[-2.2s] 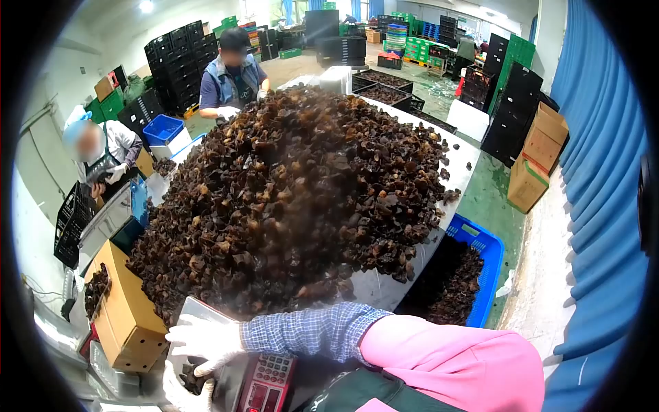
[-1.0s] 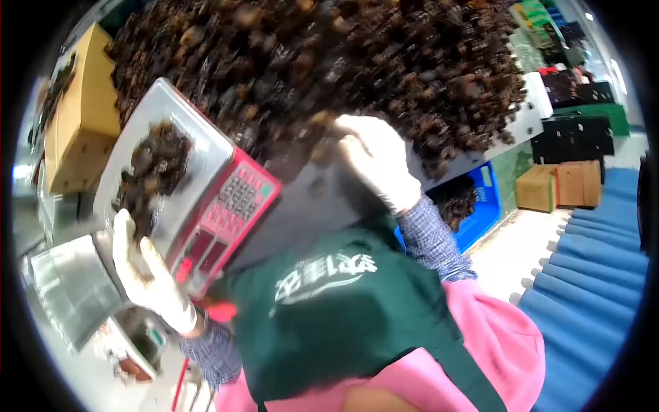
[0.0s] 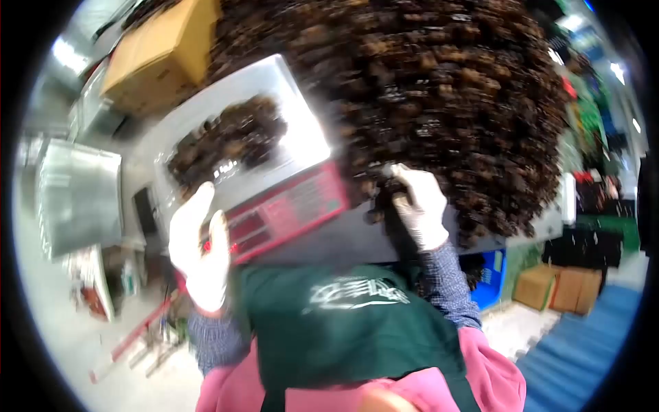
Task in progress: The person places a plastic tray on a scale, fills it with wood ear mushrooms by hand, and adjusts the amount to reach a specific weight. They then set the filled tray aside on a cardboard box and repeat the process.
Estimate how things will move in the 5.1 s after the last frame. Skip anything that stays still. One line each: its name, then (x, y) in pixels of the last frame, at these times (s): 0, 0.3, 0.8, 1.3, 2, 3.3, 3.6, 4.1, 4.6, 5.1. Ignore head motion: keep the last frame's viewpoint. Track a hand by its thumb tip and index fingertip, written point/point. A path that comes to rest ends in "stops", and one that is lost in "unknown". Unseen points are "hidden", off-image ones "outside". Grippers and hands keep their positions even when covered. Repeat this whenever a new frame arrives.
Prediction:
small clump of wood ear mushrooms: hidden hidden hidden hidden hidden (226, 153) (226, 153) (217, 154) (343, 225) (363, 223)
handful of wood ear mushrooms: (386, 194) (374, 134) hidden hidden hidden hidden hidden hidden hidden hidden
left hand: (213, 217)/(207, 190) (150, 223)/(138, 202) (149, 221)/(138, 198) (202, 184)/(167, 145) (186, 196)/(151, 160) (163, 202)/(153, 183) (206, 182)/(216, 143) (222, 176)/(204, 148) (322, 253)/(322, 234) (196, 189)/(190, 164)
right hand: (401, 188)/(396, 172) (369, 141)/(362, 109) (196, 164)/(177, 145) (299, 77)/(289, 64) (356, 128)/(348, 106) (331, 157)/(323, 141) (360, 232)/(354, 213) (347, 233)/(336, 189) (457, 248)/(459, 233) (381, 240)/(385, 212)

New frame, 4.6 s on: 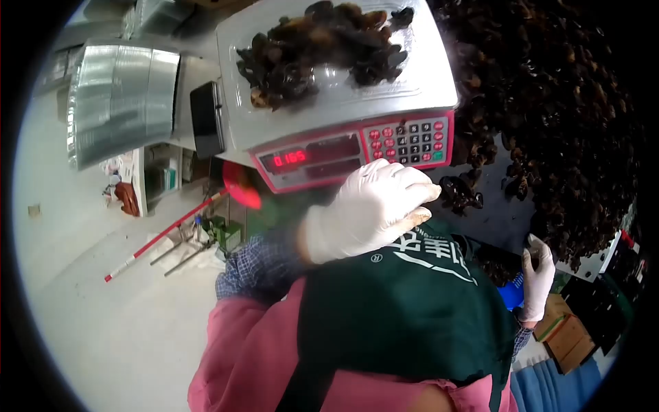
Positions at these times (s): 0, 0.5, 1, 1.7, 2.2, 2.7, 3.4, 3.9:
clear plastic tray: (324, 60) (324, 60) (324, 60) (324, 60) (324, 60) (342, 53) outside outside
small clump of wood ear mushrooms: (458, 193) (479, 199) (520, 92) hidden hidden hidden hidden hidden
left hand: (424, 215)/(432, 194) (287, 94)/(287, 62) (314, 85)/(316, 60) (224, 103)/(207, 82) (264, 92)/(263, 75) (243, 97)/(240, 86) (189, 64)/(191, 52) outside
right hand: (526, 252)/(533, 238) (473, 216)/(489, 189) (490, 99)/(499, 75) (512, 162)/(513, 143) (496, 226)/(503, 210) (461, 66)/(456, 56) outside outside

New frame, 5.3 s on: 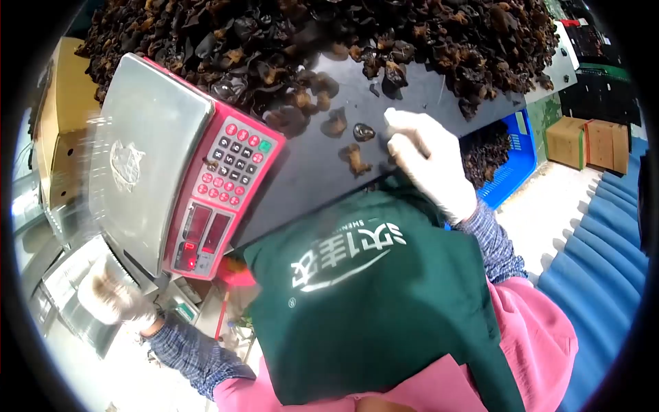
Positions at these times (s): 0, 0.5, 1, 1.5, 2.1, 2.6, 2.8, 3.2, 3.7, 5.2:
clear plastic tray: (108, 196) (126, 165) stops
left hand: (99, 266)/(95, 270) (312, 201)/(293, 174) (332, 175)/(325, 150) (342, 168)/(315, 126) (345, 166)/(316, 121) (345, 166)/(318, 122) (344, 165)/(318, 123) (344, 164)/(322, 122) (349, 170)/(320, 121) (365, 155)/(322, 107)
right hand: (390, 145)/(391, 115) (333, 123)/(331, 89) (457, 130)/(453, 105) (357, 132)/(352, 102) (419, 126)/(419, 110) (403, 137)/(406, 101) (400, 155)/(393, 119) (500, 128)/(511, 99) (357, 142)/(346, 103) (423, 73)/(421, 62)

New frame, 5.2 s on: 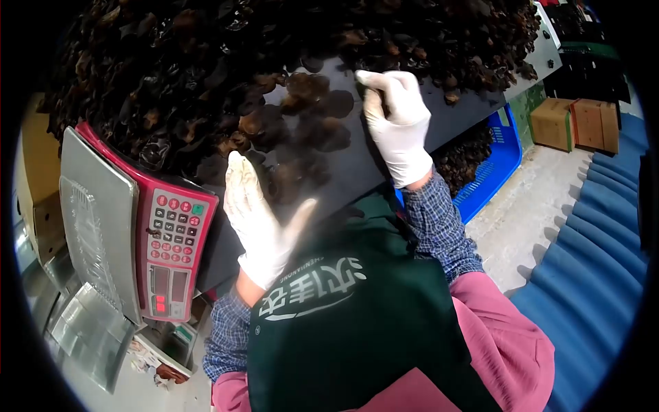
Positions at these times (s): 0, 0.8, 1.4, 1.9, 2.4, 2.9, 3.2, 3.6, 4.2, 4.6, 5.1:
large handful of wood ear mushrooms: hidden hidden hidden hidden hidden hidden hidden hidden (296, 139) (293, 128) (309, 169)
left hand: (308, 197)/(245, 159) (347, 219)/(342, 215) (262, 185)/(249, 155) (290, 206)/(260, 173) (287, 208)/(267, 181) (283, 207)/(271, 181) (282, 207)/(271, 187) (295, 205)/(253, 178) (312, 198)/(228, 150) (315, 178)/(231, 110) (310, 192)/(283, 137)
right hand: (368, 89)/(363, 77) (364, 143)/(360, 134) (324, 89)/(305, 73) (382, 117)/(367, 90) (166, 157)/(141, 149) (310, 110)/(256, 80) (213, 166)/(179, 153) (262, 171)/(239, 146) (375, 103)/(373, 64) (313, 163)/(300, 64) (321, 192)/(295, 157)

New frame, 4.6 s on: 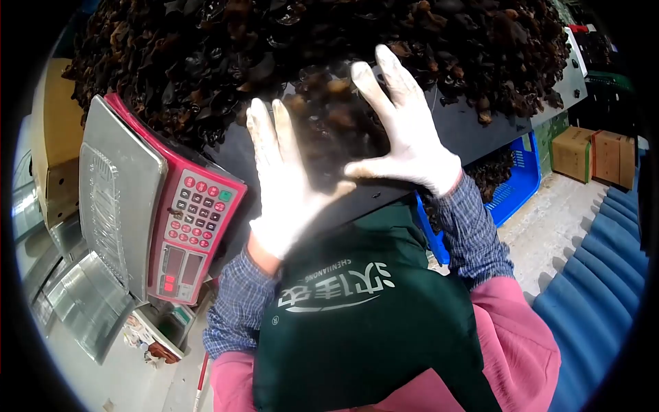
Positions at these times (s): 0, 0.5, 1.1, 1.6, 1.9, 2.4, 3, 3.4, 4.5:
large handful of wood ear mushrooms: (332, 129) (341, 171) (321, 139) (99, 228) (97, 243) (105, 213) (116, 212) stops
left hand: (345, 180)/(275, 102) (338, 193)/(321, 136) (320, 157)/(276, 93) (110, 242)/(75, 227) (88, 265)/(69, 243) (99, 252)/(81, 237) (84, 269)/(74, 249) (259, 247)/(248, 215) (295, 131)/(293, 122)
right hand: (347, 165)/(349, 68) (349, 195)/(331, 158) (309, 133)/(283, 109) (96, 231)/(82, 214) (66, 238)/(64, 217) (74, 184)/(59, 162) (151, 67)/(148, 46) (374, 124)/(388, 88) (327, 124)/(314, 89)

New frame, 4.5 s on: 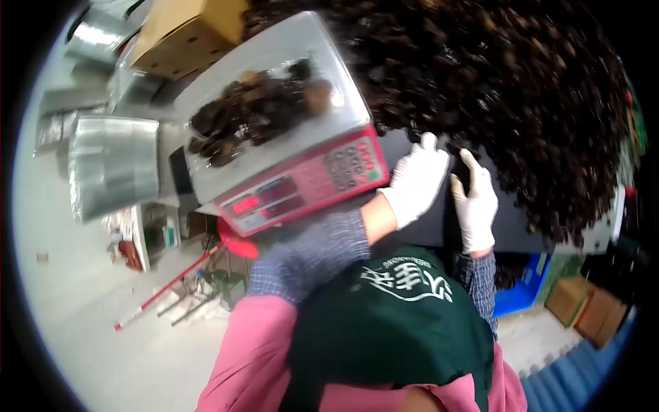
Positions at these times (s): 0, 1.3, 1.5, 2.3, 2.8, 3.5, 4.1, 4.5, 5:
clear plastic tray: (263, 111) (263, 111) (263, 111) (262, 116) (258, 116) (254, 121) (237, 119) (166, 62) outside
large handful of wood ear mushrooms: (261, 111) (261, 111) (261, 111) (261, 111) (261, 111) (261, 111) (242, 114) (171, 62) outside
left hand: (434, 167)/(435, 159) (214, 152)/(190, 116) (186, 162)/(166, 134) (193, 169)/(189, 153) (190, 174)/(184, 157) (185, 169)/(178, 156) (199, 168)/(199, 158) (148, 121)/(150, 113) (104, 111)/(94, 98)
right hand: (455, 176)/(465, 152) (266, 48)/(271, 33) (322, 29)/(315, 26) (310, 86)/(284, 80) (283, 106)/(268, 81) (521, 244)/(520, 221) (324, 92)/(333, 95) (250, 21)/(253, 26) outside

